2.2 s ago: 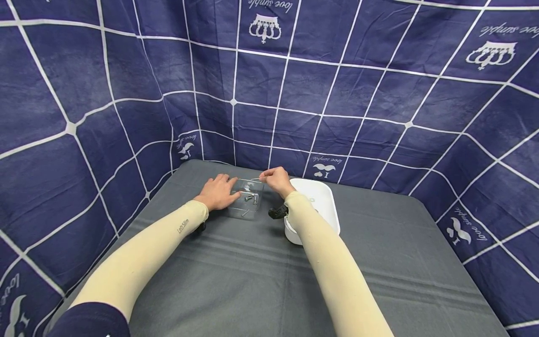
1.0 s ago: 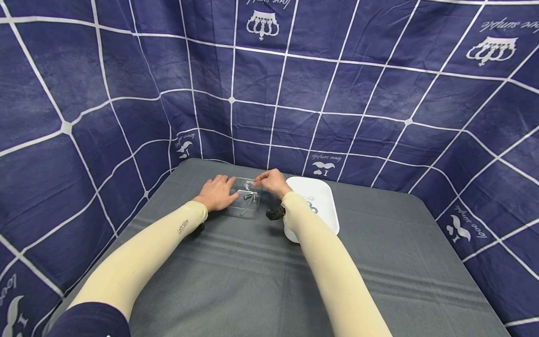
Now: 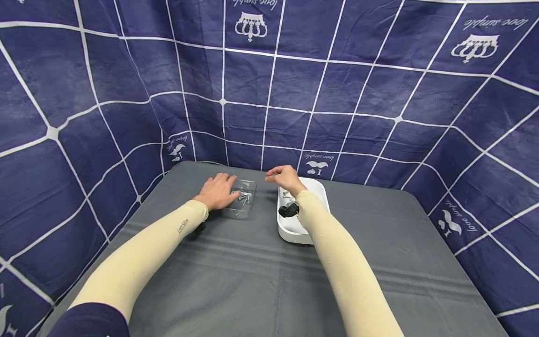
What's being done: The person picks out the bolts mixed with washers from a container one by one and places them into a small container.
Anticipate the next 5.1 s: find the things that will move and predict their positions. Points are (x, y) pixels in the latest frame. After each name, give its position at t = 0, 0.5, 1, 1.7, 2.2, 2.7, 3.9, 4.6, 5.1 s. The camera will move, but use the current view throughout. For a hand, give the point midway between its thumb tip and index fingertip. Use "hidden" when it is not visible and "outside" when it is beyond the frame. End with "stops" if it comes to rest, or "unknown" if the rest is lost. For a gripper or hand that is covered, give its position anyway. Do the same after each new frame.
left hand: (233, 185) (243, 183) (251, 184) unknown
right hand: (263, 178) (273, 179) (282, 181) (291, 186) (293, 190) (293, 192) (288, 197) stops

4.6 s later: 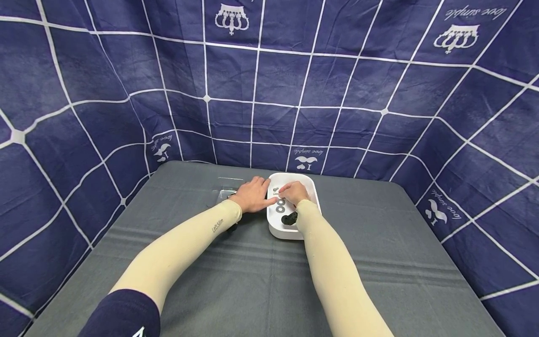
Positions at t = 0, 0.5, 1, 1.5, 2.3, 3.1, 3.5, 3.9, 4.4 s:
small silver bolt: hidden hidden (281, 194) (282, 193) (281, 183) (272, 178) (264, 176) (258, 173) (250, 174)
left hand: (270, 191) (270, 191) (270, 191) (270, 191) (269, 190) (255, 184) (246, 184) (238, 183) (229, 184)
right hand: (276, 196) (277, 196) (281, 197) (281, 195) (282, 186) (273, 180) (266, 178) (260, 177) (252, 176)

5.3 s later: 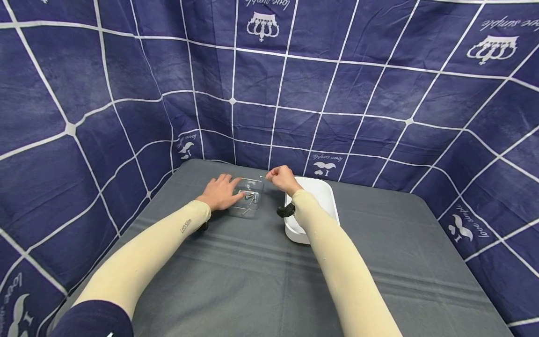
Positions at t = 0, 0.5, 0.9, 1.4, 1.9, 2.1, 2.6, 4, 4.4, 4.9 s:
small silver bolt: (263, 177) (257, 180) (253, 183) hidden hidden hidden hidden hidden hidden hidden
left hand: (238, 186) (236, 186) (236, 186) (236, 186) (236, 186) (237, 186) (247, 185) (278, 186) (286, 189) (290, 192)
right hand: (265, 179) (258, 181) (254, 182) (255, 183) (261, 182) (265, 181) (275, 181) (298, 189) (302, 192) (302, 193)

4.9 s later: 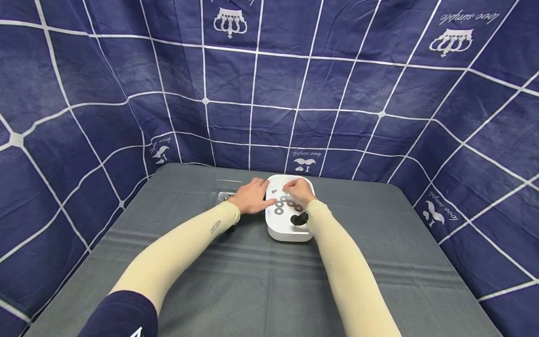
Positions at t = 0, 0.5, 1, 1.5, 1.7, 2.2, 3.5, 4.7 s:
small silver bolt: (275, 191) (275, 191) (275, 191) (275, 191) (275, 191) (275, 191) (277, 193) (271, 177)
right hand: (281, 190) (277, 192) (275, 192) (274, 192) (274, 194) (273, 195) (278, 197) (273, 180)

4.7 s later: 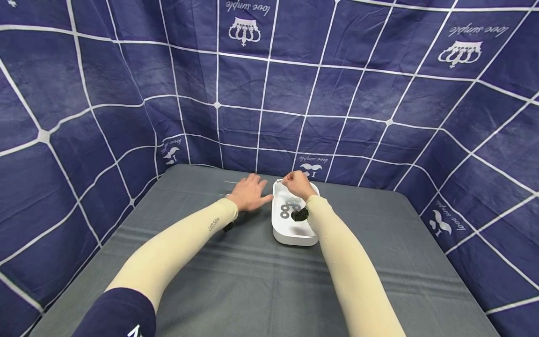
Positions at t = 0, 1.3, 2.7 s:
small silver bolt: (279, 181) (254, 179) (237, 184)
left hand: (266, 189) (234, 187) (221, 191)
right hand: (280, 183) (254, 181) (239, 187)

